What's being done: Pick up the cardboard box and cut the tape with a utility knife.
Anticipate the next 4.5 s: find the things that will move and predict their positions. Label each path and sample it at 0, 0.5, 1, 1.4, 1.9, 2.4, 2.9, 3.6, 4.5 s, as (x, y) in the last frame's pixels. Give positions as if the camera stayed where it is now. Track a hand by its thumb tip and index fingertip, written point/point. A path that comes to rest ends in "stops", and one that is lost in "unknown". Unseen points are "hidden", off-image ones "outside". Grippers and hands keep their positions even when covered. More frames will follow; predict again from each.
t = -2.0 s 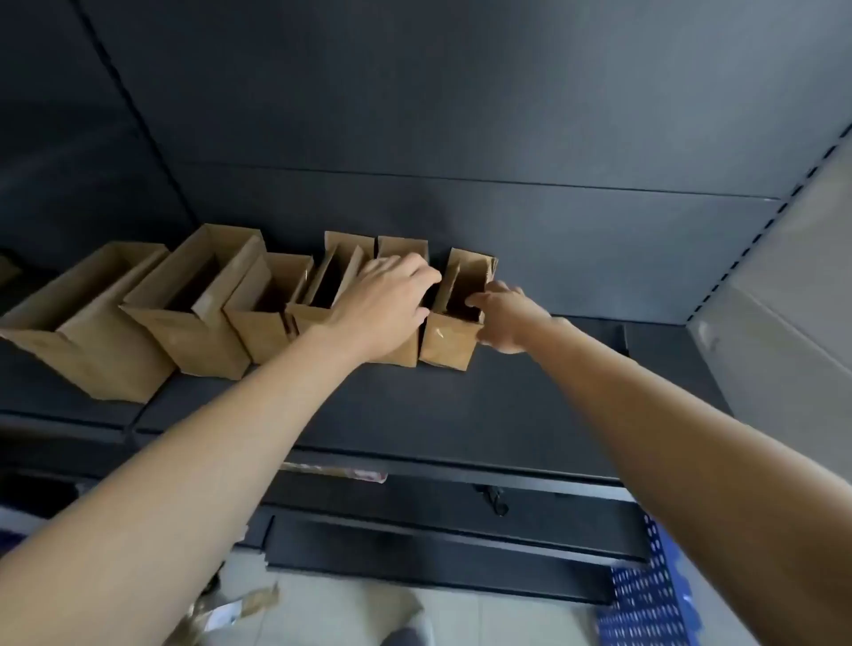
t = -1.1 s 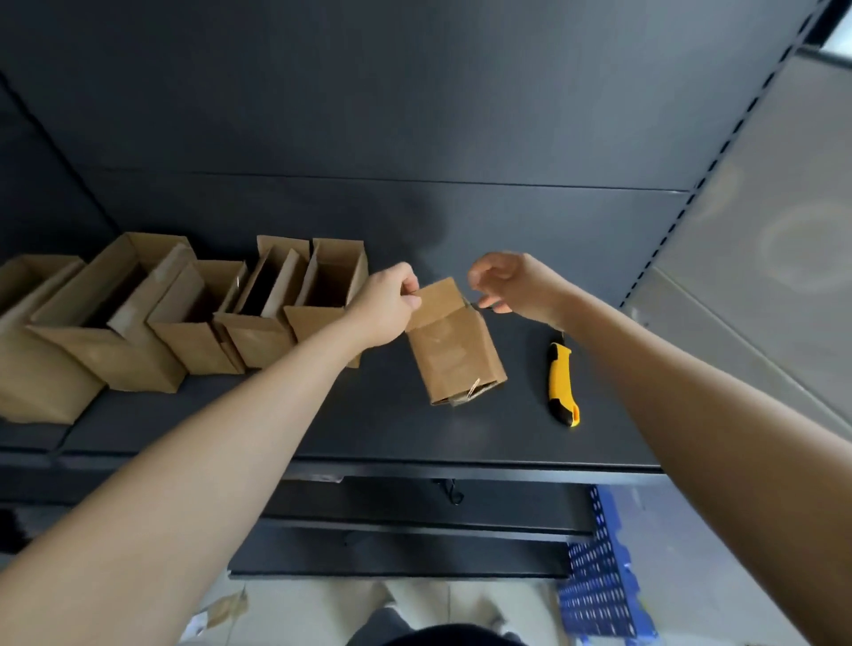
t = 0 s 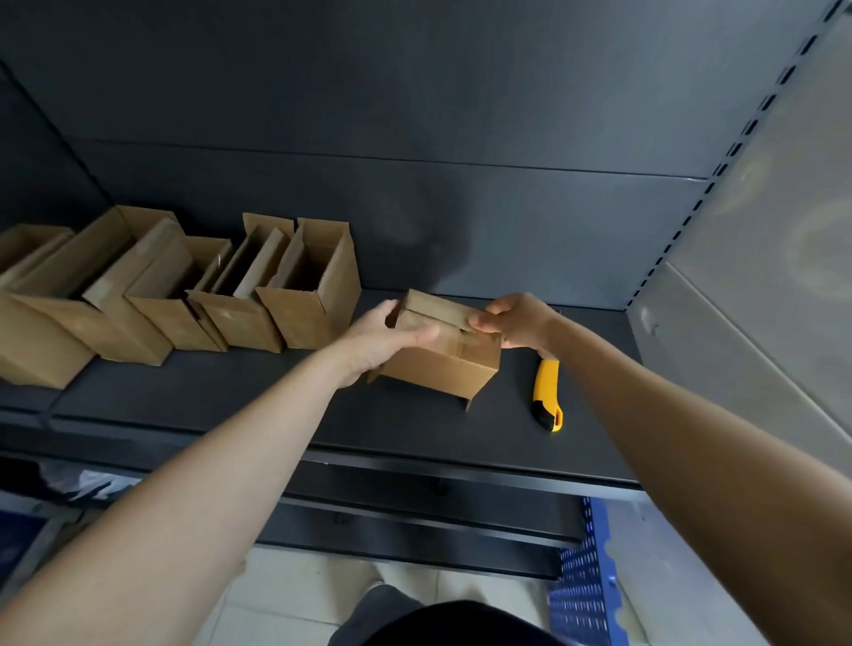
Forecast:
small brown cardboard box: (439, 349) (449, 352) (452, 349) (451, 350) (447, 355) (451, 364) (459, 365) (441, 356) (478, 362)
yellow and black utility knife: (547, 386) (548, 389) (572, 336) (532, 311) (519, 304) (518, 324) (578, 343) (593, 399) (550, 373)
left hand: (437, 321)/(401, 302) (442, 354)/(434, 308) (440, 364)/(425, 296) (436, 365)/(423, 292) (429, 369)/(429, 302) (428, 375)/(430, 309) (433, 379)/(437, 315) (416, 373)/(416, 307) (445, 372)/(448, 330)
right hand: (465, 318)/(477, 317) (520, 368)/(547, 362) (548, 334)/(556, 323) (511, 324)/(524, 335) (481, 309)/(495, 316) (502, 320)/(503, 332) (534, 339)/(552, 346) (553, 360)/(562, 382) (513, 336)/(514, 347)

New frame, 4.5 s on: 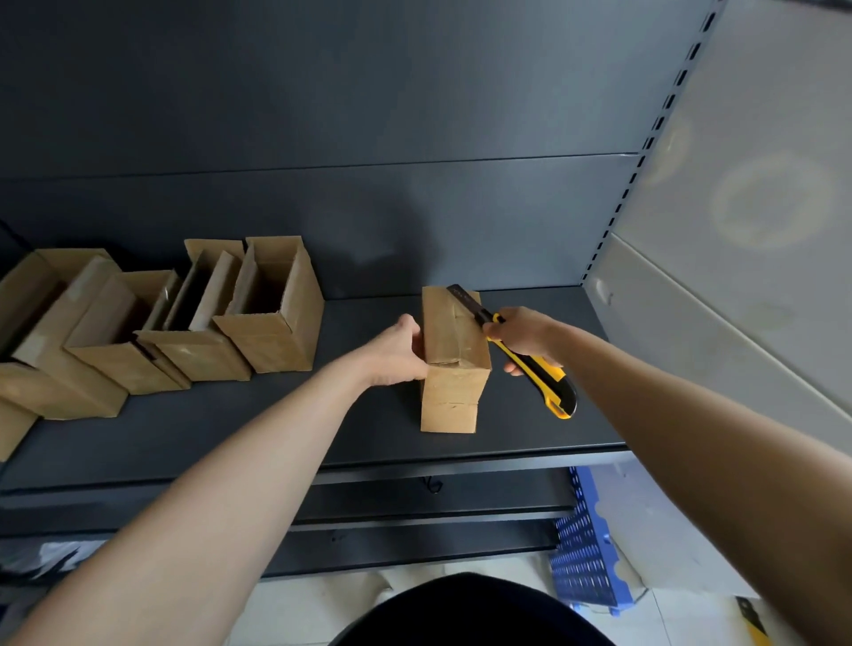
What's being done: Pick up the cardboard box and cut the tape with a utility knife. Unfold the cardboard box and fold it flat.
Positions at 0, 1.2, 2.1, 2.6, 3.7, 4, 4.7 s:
small brown cardboard box: (454, 357) (499, 367) (462, 357) (466, 363) (462, 365) (461, 365) (450, 376)
yellow and black utility knife: (524, 357) (602, 342) (658, 362) (601, 408) (601, 423) (595, 420) (597, 408)
left hand: (424, 372)/(419, 330) (469, 379)/(488, 316) (418, 372)/(446, 310) (438, 385)/(455, 310) (439, 388)/(450, 316) (438, 387)/(448, 316) (393, 370)/(449, 313)
right hand: (484, 326)/(486, 336) (558, 333)/(541, 327) (614, 353)/(622, 356) (548, 357)/(564, 391) (541, 369)/(559, 406) (536, 364)/(554, 401) (575, 382)/(573, 385)

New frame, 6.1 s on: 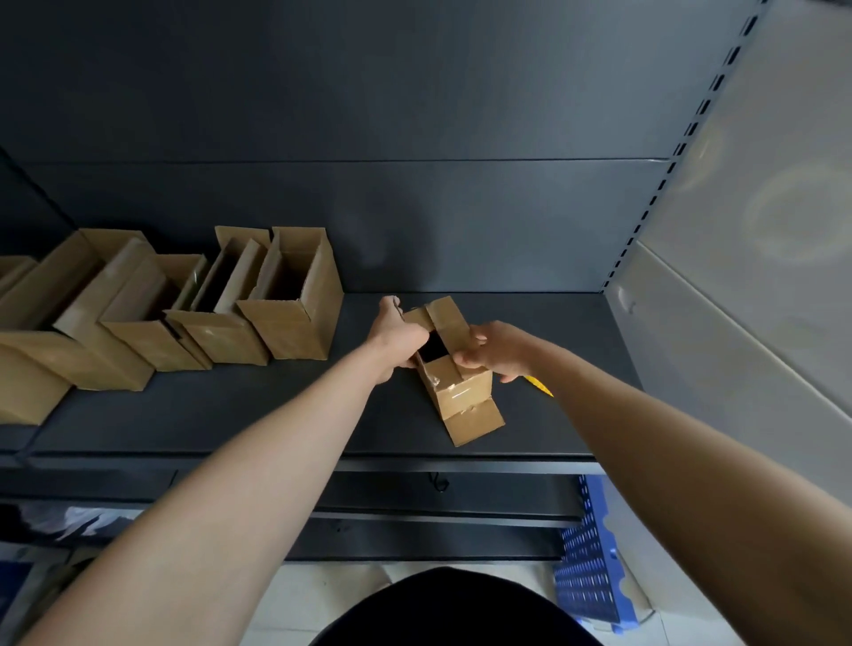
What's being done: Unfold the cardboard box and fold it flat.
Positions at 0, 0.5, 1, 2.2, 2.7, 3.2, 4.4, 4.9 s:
small brown cardboard box: (453, 369) (462, 379) (470, 381) (434, 387) (430, 364) (419, 362) (423, 351) (439, 341)
left hand: (418, 342)/(400, 298) (427, 346)/(414, 301) (446, 344)/(439, 292) (430, 338)/(462, 298) (399, 312)/(425, 261) (386, 313)/(395, 266) (402, 330)/(348, 283) (411, 358)/(410, 315)
right hand: (456, 359)/(468, 331) (456, 347)/(474, 351) (470, 333)/(475, 332) (486, 348)/(484, 356) (496, 315)/(493, 314) (469, 308)/(459, 311) (435, 303)/(455, 322) (468, 298)/(483, 318)

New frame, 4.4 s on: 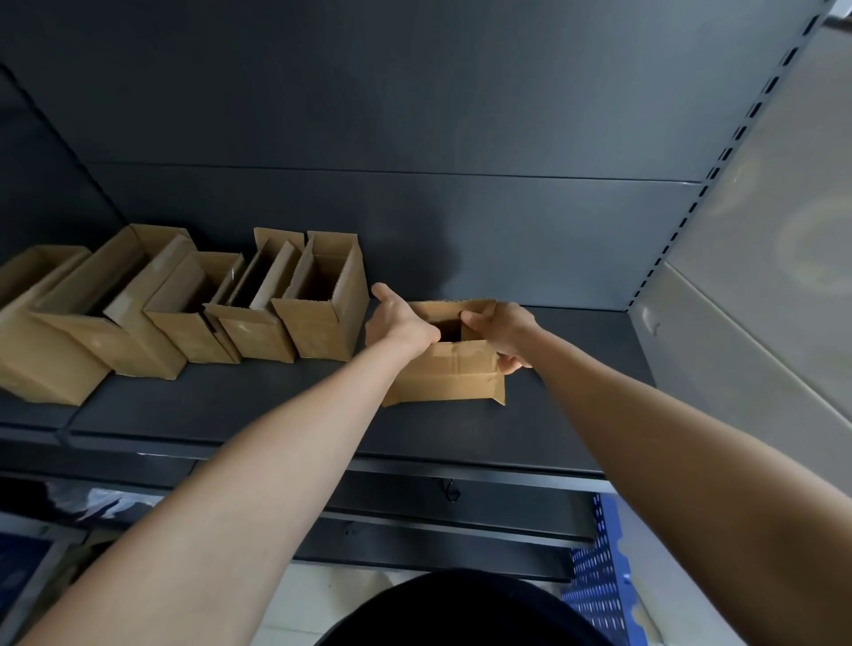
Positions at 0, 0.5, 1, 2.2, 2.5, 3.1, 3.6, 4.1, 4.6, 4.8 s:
small brown cardboard box: (447, 357) (463, 349) (468, 351) (449, 332) (449, 326) (453, 341) (439, 350) (455, 312) (468, 309) (449, 302)
left hand: (428, 335)/(378, 287) (436, 363)/(436, 321) (428, 349)/(436, 342) (391, 324)/(388, 304) (386, 323)/(396, 302) (392, 350)/(376, 327) (408, 323)/(368, 304) (436, 317)/(423, 299) (409, 322)/(387, 304) (417, 308)/(385, 315)
right hand: (462, 311)/(480, 331) (494, 307)/(507, 328) (504, 315)/(509, 329) (475, 313)/(483, 327) (483, 329)/(507, 321) (498, 330)/(513, 317) (490, 333)/(498, 319) (498, 257)/(496, 297) (503, 315)/(499, 298) (489, 321)/(487, 283)

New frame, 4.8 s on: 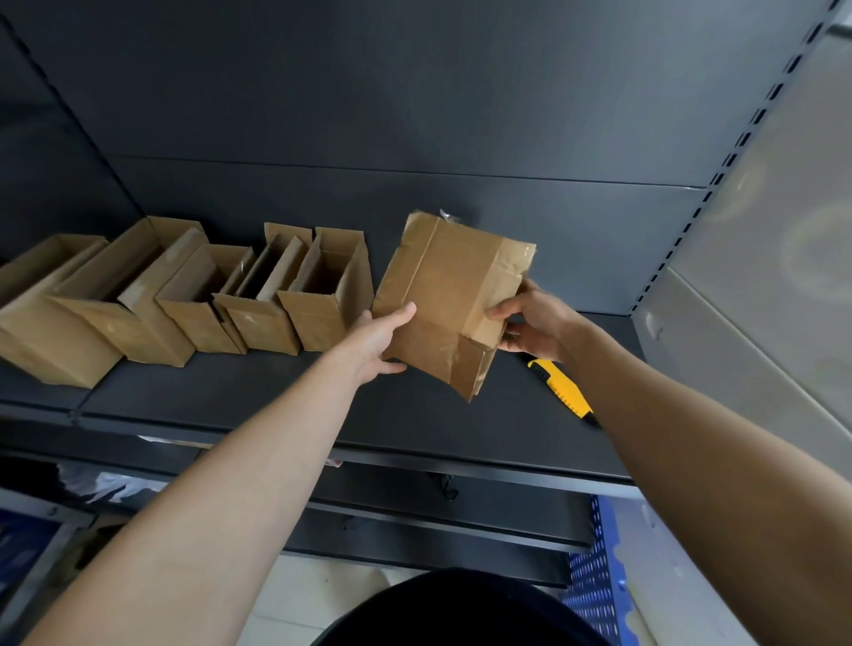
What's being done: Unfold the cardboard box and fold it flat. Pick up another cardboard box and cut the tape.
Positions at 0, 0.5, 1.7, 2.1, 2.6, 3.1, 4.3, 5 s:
small brown cardboard box: (450, 300) (456, 327) (427, 382) (427, 382) (427, 382) (423, 376) (355, 326) (355, 326)
yellow and black utility knife: (562, 385) (562, 385) (562, 385) (562, 385) (562, 385) (562, 385) (562, 385) (603, 309)
larger brown cardboard box: (329, 290) (329, 290) (332, 283) (333, 264) (441, 256) (567, 313) (485, 351) (486, 354)
left hand: (418, 304)/(387, 310) (402, 307)/(391, 291) (353, 287)/(328, 256) (337, 269)/(335, 265) (391, 268)/(388, 265) (481, 416)/(492, 388) (467, 331)/(490, 295) (486, 353)/(466, 282)
right hand: (488, 318)/(488, 281) (505, 303)/(512, 308) (449, 305)/(449, 299) (419, 281)/(426, 294) (479, 228)/(473, 265) (553, 286)/(615, 276) (557, 357)/(559, 359) (561, 299)/(560, 305)

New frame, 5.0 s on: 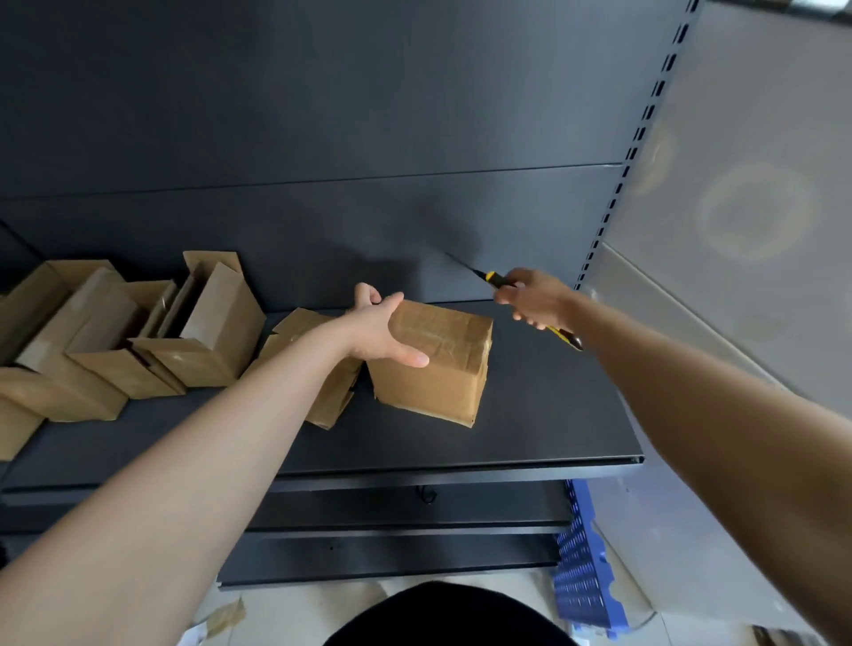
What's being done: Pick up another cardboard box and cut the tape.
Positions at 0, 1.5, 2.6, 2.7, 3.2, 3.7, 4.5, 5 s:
yellow and black utility knife: (530, 304) (524, 308) (516, 342) (512, 339) (548, 319) (585, 305) (616, 379) (602, 412)
larger brown cardboard box: (431, 360) (425, 363) (464, 368) (464, 367) (472, 364) (465, 358) (452, 347) (452, 348)
left hand: (429, 360)/(403, 289) (403, 367)/(404, 291) (429, 343)/(409, 322) (410, 343)/(418, 288) (447, 370)/(461, 278) (452, 369)/(473, 293) (477, 365)/(483, 283) (477, 362)/(478, 290)
right hand: (498, 293)/(500, 299) (500, 326)/(504, 336) (496, 306)/(497, 325) (491, 303)/(492, 320) (539, 310)/(541, 316) (535, 309)/(537, 318) (568, 324)/(591, 371) (550, 345)/(569, 399)

